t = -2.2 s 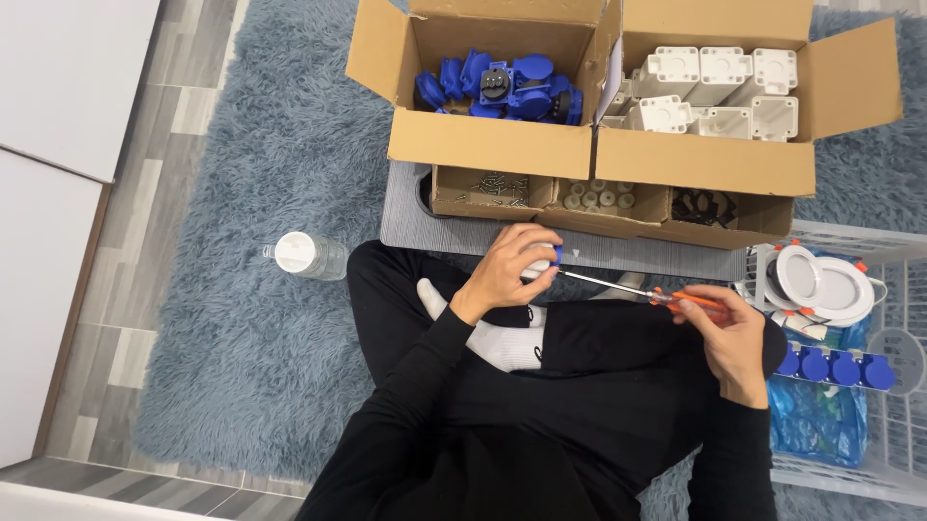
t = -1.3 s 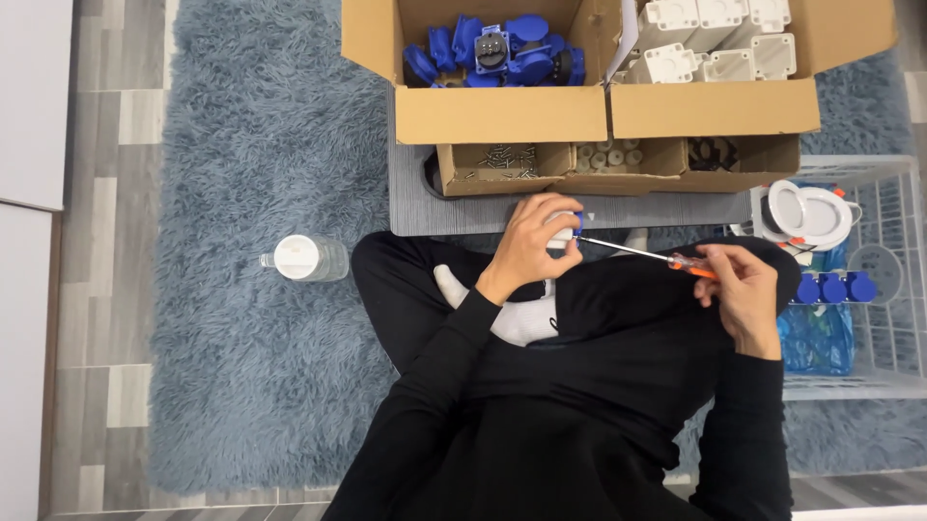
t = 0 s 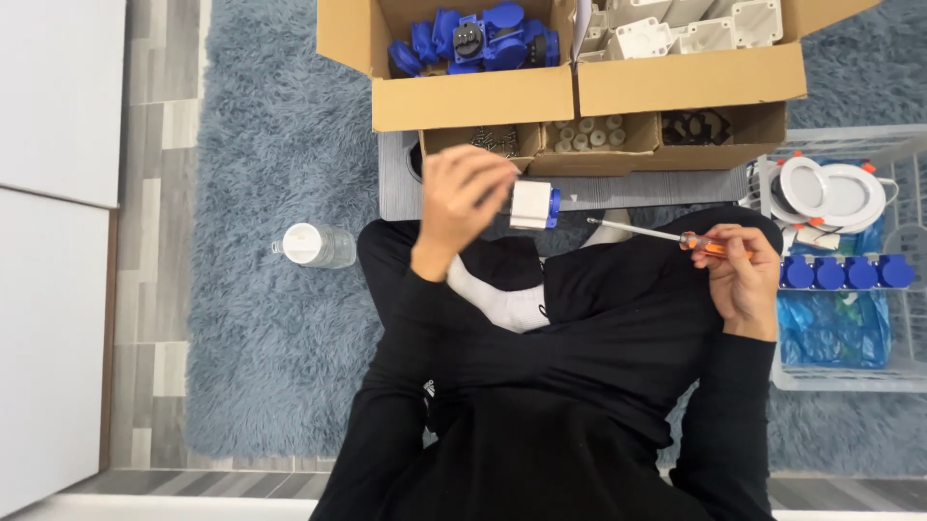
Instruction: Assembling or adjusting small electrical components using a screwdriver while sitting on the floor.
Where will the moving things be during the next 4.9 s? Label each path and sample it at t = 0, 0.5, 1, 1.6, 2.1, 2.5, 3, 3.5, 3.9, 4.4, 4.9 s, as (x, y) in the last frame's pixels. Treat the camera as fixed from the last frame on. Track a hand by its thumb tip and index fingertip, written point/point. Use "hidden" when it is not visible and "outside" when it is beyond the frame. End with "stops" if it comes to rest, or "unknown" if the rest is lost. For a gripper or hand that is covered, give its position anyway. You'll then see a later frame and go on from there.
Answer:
orange-handled screwdriver: (684, 239) (698, 238) (697, 234) (668, 242) (686, 282) (694, 268) (694, 229) (672, 225) (679, 226) (671, 225) (662, 232)
left hand: (510, 174)/(513, 167) (480, 180)/(474, 182) (535, 218)/(529, 185) (565, 380)/(568, 363) (560, 367)/(552, 365) (573, 372)/(563, 364) (543, 239)/(533, 223) (565, 221)/(558, 172) (561, 215)/(560, 174) (559, 219)/(560, 201) (560, 218)/(557, 213)
right hand: (737, 237)/(729, 236) (750, 244)/(742, 239) (739, 256)/(743, 243) (717, 263)/(716, 250) (743, 303)/(748, 283) (746, 287)/(750, 271) (737, 252)/(740, 236) (730, 231)/(723, 219) (741, 230)/(730, 219) (732, 226)/(721, 218) (724, 230)/(713, 221)

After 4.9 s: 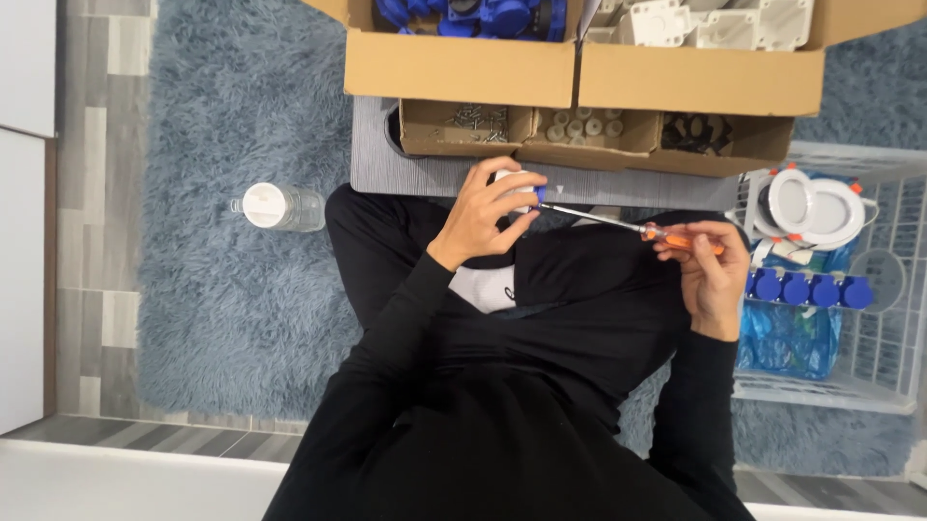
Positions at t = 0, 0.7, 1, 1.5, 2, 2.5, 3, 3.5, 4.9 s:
orange-handled screwdriver: (643, 230) (641, 232) (642, 234) (634, 236) stops
right hand: (706, 237)/(696, 225) (695, 236)/(695, 230) (695, 233)/(688, 228) (669, 252)/(676, 237) (670, 245)/(669, 232) (676, 239)/(664, 232) (675, 235)/(664, 228) (681, 235)/(664, 228) (664, 248)/(667, 238)

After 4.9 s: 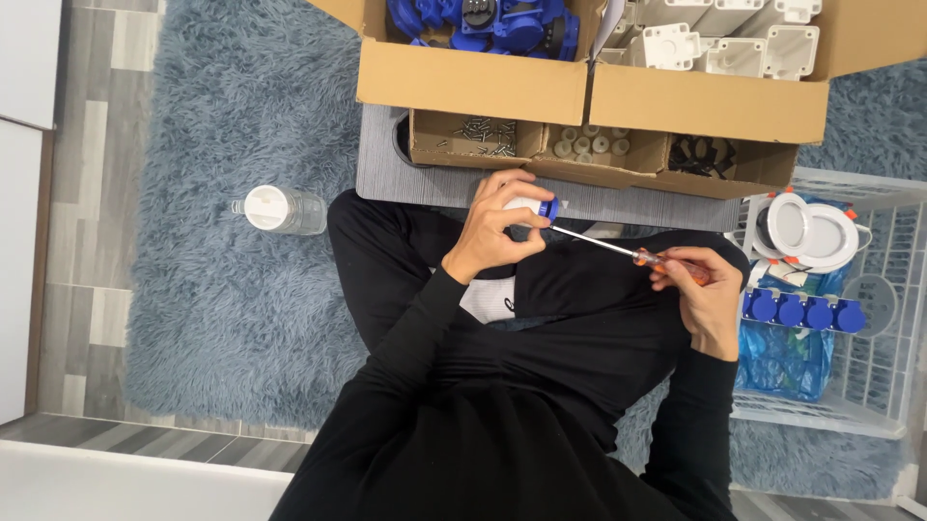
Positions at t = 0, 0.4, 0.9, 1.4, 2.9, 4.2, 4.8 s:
orange-handled screwdriver: (639, 256) (640, 253) (639, 253) (643, 254) (655, 257) (655, 243) (648, 244)
left hand: (538, 227)/(548, 226) (541, 229)/(548, 230) (537, 228)/(545, 228) (539, 228)/(543, 226) (471, 141)/(467, 148) (543, 231)/(549, 204) (543, 223)/(547, 207)
right hand: (669, 262)/(673, 252) (662, 268)/(676, 251) (659, 266)/(676, 241) (673, 258)/(680, 242) (681, 277)/(691, 262) (706, 254)/(707, 242) (697, 254)/(698, 242)

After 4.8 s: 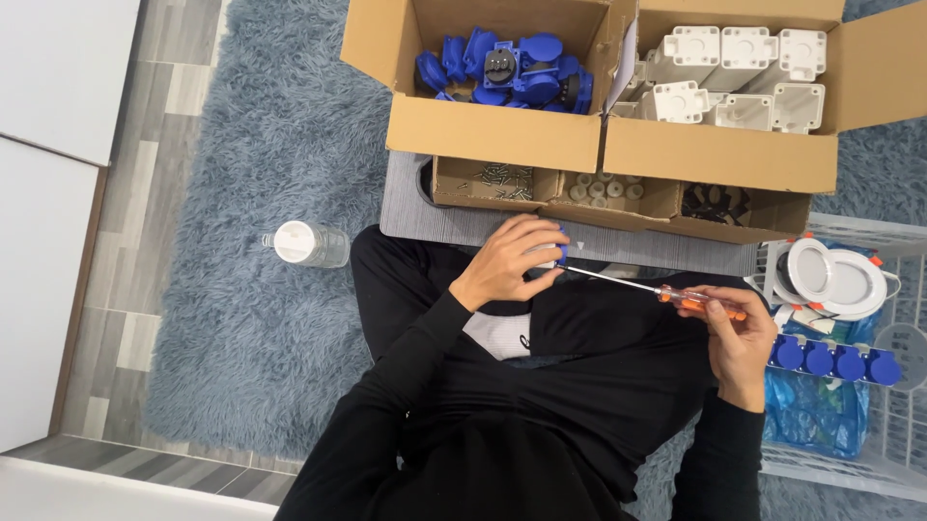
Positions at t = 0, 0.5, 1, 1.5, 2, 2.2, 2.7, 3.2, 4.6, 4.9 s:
orange-handled screwdriver: (662, 292) (662, 291) (657, 290) (652, 291) (652, 290) (652, 293) (654, 293) (656, 292) (692, 306) (712, 428)
left hand: (557, 268)/(561, 253) (558, 268)/(559, 256) (558, 269)/(563, 258) (554, 270)/(564, 261) (551, 268)/(566, 261) (552, 269)/(567, 262) (551, 270)/(566, 262) (550, 270)/(564, 263) (557, 250)/(565, 246) (497, 186)/(496, 187)
right hand: (712, 305)/(713, 293) (713, 303)/(714, 291) (710, 289)/(693, 293) (679, 317)/(687, 302) (683, 311)/(694, 289) (697, 291)/(686, 277) (704, 289)/(688, 281) (700, 291)/(685, 284) (729, 321)/(747, 301) (783, 448)/(835, 438)

